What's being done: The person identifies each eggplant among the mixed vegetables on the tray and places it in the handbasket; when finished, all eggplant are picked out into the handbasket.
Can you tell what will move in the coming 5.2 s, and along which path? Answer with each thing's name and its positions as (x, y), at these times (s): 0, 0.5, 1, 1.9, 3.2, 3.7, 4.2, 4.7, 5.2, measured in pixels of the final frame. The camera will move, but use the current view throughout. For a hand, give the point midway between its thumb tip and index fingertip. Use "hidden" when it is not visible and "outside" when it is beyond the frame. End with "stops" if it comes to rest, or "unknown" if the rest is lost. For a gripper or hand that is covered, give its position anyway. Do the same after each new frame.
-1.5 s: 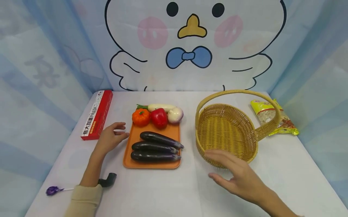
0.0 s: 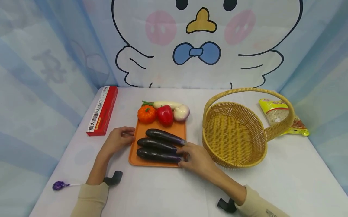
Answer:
dark purple eggplant: (160, 156) (159, 159) (159, 158) (172, 153) (222, 129) (223, 126) (220, 127) (218, 129) (216, 131)
right hand: (179, 158) (178, 157) (177, 155) (189, 145) (232, 112) (232, 110) (228, 111) (223, 114) (220, 114)

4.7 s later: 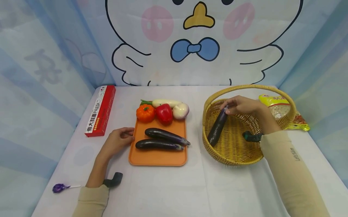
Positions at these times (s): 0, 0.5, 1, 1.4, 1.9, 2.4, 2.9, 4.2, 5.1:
right hand: (223, 111) (220, 111) (220, 113) (220, 113) (221, 109) (208, 131) (177, 149) (174, 146) (174, 145)

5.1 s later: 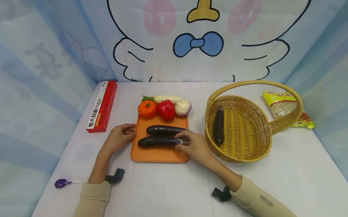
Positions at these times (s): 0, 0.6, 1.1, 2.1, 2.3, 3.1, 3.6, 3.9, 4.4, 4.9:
dark purple eggplant: (162, 141) (165, 142) (168, 144) (209, 136) (217, 131) (230, 122) (231, 123) (231, 125) (230, 127) (229, 128)
right hand: (177, 142) (178, 139) (184, 137) (223, 119) (230, 113) (235, 105) (236, 107) (234, 108) (233, 111) (233, 111)

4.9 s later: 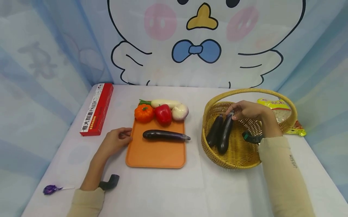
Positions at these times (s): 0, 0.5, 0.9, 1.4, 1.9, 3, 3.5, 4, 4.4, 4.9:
right hand: (230, 117) (228, 119) (227, 118) (226, 112) (190, 141) (180, 134) stops

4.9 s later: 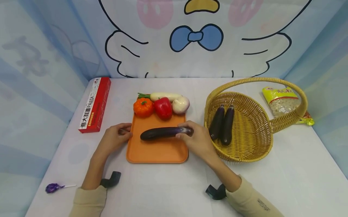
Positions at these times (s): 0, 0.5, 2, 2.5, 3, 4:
dark purple eggplant: (166, 132) (173, 137) (224, 127) (226, 123) (226, 123) (223, 125)
right hand: (179, 131) (190, 131) (232, 112) (233, 108) (231, 110) (228, 109)

